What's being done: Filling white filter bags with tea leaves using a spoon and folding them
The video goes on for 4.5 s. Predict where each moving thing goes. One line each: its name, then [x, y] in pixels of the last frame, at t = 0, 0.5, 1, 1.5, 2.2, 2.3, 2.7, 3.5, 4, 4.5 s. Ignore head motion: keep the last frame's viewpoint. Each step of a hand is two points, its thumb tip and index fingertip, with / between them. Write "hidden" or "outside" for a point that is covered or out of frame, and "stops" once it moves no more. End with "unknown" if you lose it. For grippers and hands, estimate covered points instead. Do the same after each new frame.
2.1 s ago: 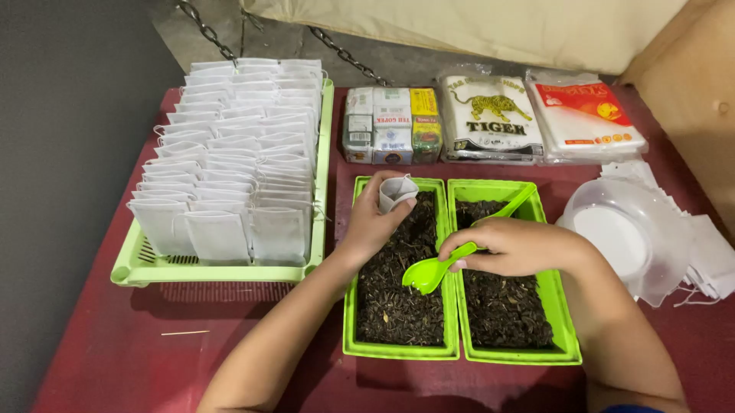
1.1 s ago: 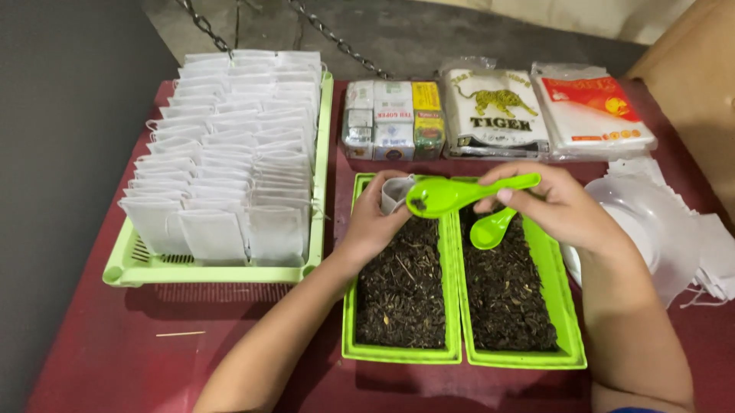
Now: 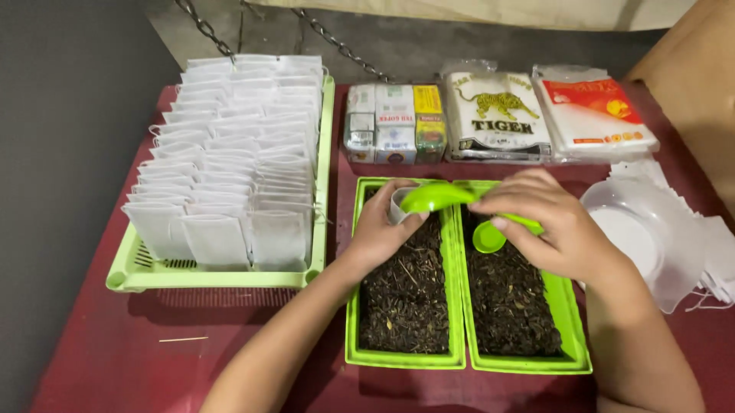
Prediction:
green plastic spoon: [464, 197] [446, 284] [450, 290] [449, 278] [489, 193] [482, 195] [477, 182] [432, 210] stops
white filter bag: [403, 205] [406, 204] [403, 204] [397, 200] [415, 212] [415, 215] [405, 201] [408, 205] [444, 253] [450, 244]
left hand: [429, 214]/[421, 188] [424, 213]/[415, 194] [422, 216]/[415, 189] [415, 209]/[405, 180] [435, 226]/[431, 193] [435, 227]/[432, 191] [426, 215]/[414, 174] [421, 224]/[427, 186] [440, 238]/[475, 227] [462, 275]/[467, 204]
right hand: [494, 222]/[476, 209] [468, 288]/[445, 283] [472, 284]/[449, 289] [466, 267]/[444, 266] [520, 193]/[500, 180] [507, 206]/[491, 182] [506, 208]/[487, 194] [479, 204]/[471, 157] [456, 270]/[441, 248] [466, 250]/[450, 242]

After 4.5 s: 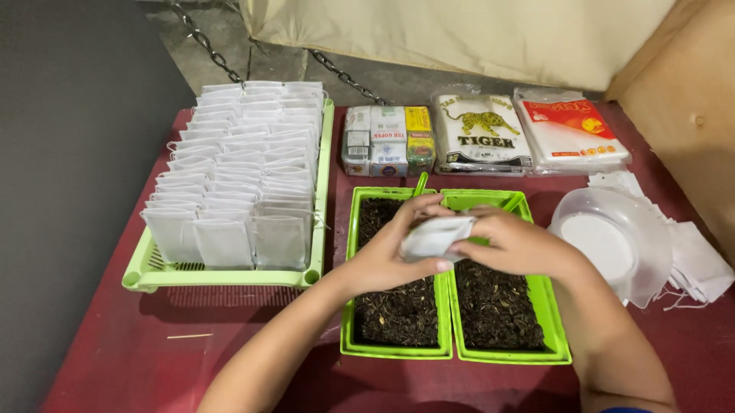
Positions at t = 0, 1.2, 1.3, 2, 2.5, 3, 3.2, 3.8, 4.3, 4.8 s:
white filter bag: [436, 240] [449, 233] [444, 236] [447, 251] stops
left hand: [446, 265]/[449, 202] [433, 236]/[436, 238] [427, 237]/[431, 236] [435, 270]/[432, 255] [431, 269]/[437, 248] [428, 268]/[436, 240] [424, 265]/[436, 240] [425, 265]/[436, 235] [429, 269]/[438, 233] [431, 273]/[440, 240]
right hand: [452, 247]/[437, 241] [443, 262]/[431, 231] [441, 271]/[430, 234] [442, 268]/[426, 242] [441, 266]/[424, 243] [439, 269]/[423, 247] [440, 267]/[422, 246] [442, 268]/[426, 249] [439, 267]/[422, 246] [444, 268]/[428, 250]

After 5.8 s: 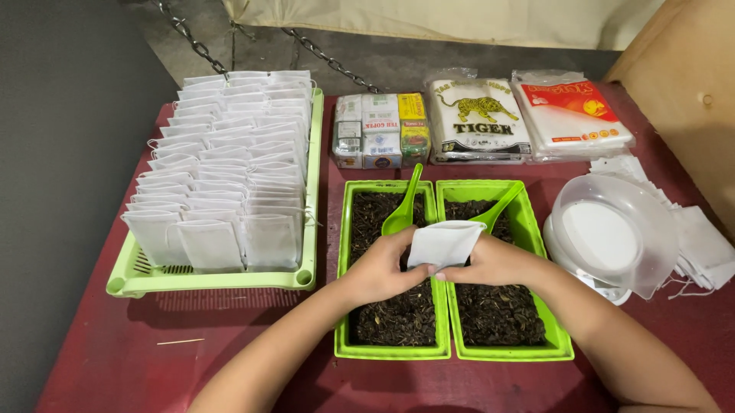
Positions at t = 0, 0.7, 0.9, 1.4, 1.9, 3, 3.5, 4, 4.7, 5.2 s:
left hand: [427, 268]/[429, 250] [425, 262]/[426, 232] [428, 259]/[427, 233] [427, 262]/[431, 238] [428, 260]/[433, 239] [426, 267]/[432, 241] [432, 261]/[431, 247] [426, 263]/[428, 249] [429, 257]/[432, 243] [428, 262]/[428, 248]
right hand: [442, 274]/[423, 251] [440, 272]/[425, 244] [437, 260]/[424, 238] [438, 266]/[426, 245] [442, 265]/[426, 246] [444, 266]/[424, 250] [440, 258]/[423, 248] [439, 258]/[423, 250] [440, 252]/[422, 236] [441, 253]/[426, 235]

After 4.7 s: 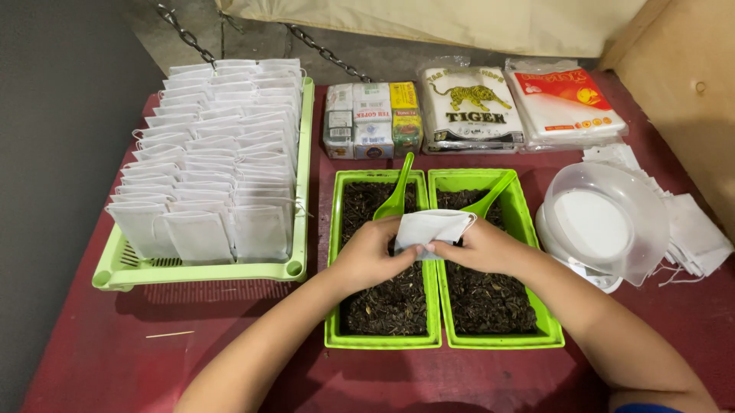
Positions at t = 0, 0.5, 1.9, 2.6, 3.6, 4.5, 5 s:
white filter bag: [431, 232] [429, 232] [433, 237] [434, 241] [437, 245] [436, 243] [427, 241]
left hand: [420, 247]/[423, 234] [418, 252]/[420, 239] [415, 254]/[415, 250] [414, 251]/[416, 245] [418, 257]/[427, 250] [414, 255]/[418, 253] [416, 262]/[426, 247]
right hand: [431, 243]/[413, 227] [433, 244]/[418, 226] [430, 251]/[415, 239] [433, 251]/[423, 241] [437, 260]/[423, 251] [431, 260]/[412, 236] [433, 257]/[413, 235]

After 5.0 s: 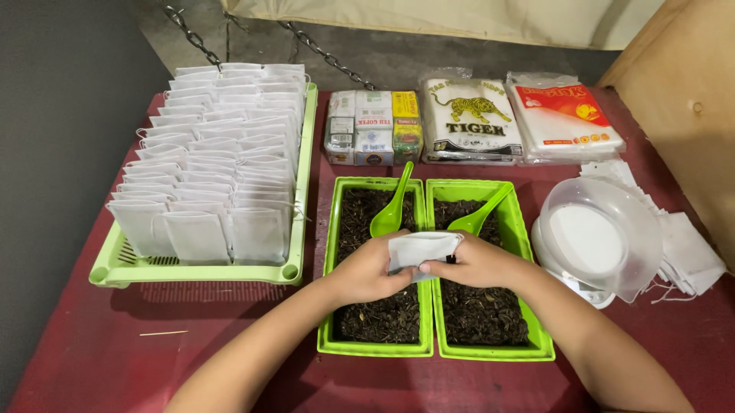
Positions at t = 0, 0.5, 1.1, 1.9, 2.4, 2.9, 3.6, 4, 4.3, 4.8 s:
white filter bag: [423, 251] [423, 248] [422, 250] [426, 249] [425, 250] [417, 239] [439, 233] [516, 201] [593, 210] [595, 213]
left hand: [411, 271]/[421, 257] [414, 266]/[428, 250] [413, 269]/[424, 253] [412, 269]/[420, 238] [412, 266]/[421, 236] [410, 257]/[420, 237] [417, 243]/[417, 245] [486, 198]/[492, 189] [553, 209]/[544, 205] [575, 205]/[589, 168]
right hand: [428, 267]/[408, 244] [423, 266]/[403, 246] [427, 265]/[404, 247] [430, 267]/[410, 245] [429, 267]/[408, 244] [435, 250]/[420, 241] [463, 247]/[450, 226] [535, 212]/[532, 186] [605, 213]/[604, 200] [613, 202]/[611, 194]

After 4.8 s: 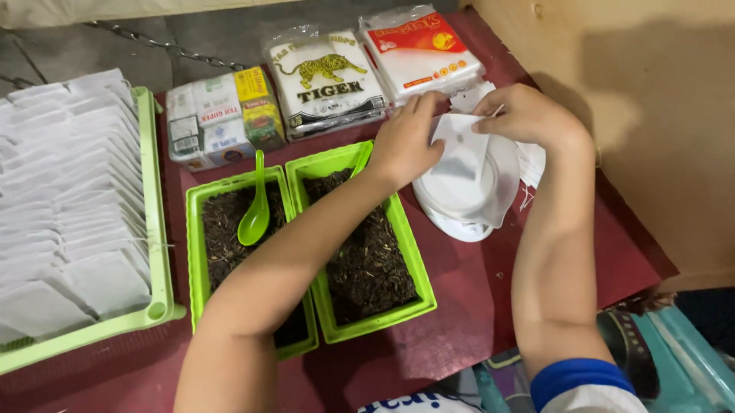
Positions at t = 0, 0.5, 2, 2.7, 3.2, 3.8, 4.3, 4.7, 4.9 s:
white filter bag: [458, 147] [458, 146] [461, 147] [462, 149] [459, 154] [425, 139] [233, 254] [162, 317] [99, 322]
left hand: [440, 143]/[442, 103] [436, 136]/[421, 106] [452, 155]/[453, 112] [460, 141]/[453, 120] [455, 135]/[450, 121] [411, 132]/[418, 137] [212, 257]/[218, 225] [107, 304]/[107, 299] [50, 312]/[52, 306]
right hand: [477, 129]/[476, 121] [506, 118]/[507, 99] [479, 129]/[473, 119] [474, 131]/[474, 113] [470, 132]/[470, 124] [447, 124]/[445, 119] [263, 231]/[256, 229] [178, 282]/[197, 260] [138, 280]/[140, 268]

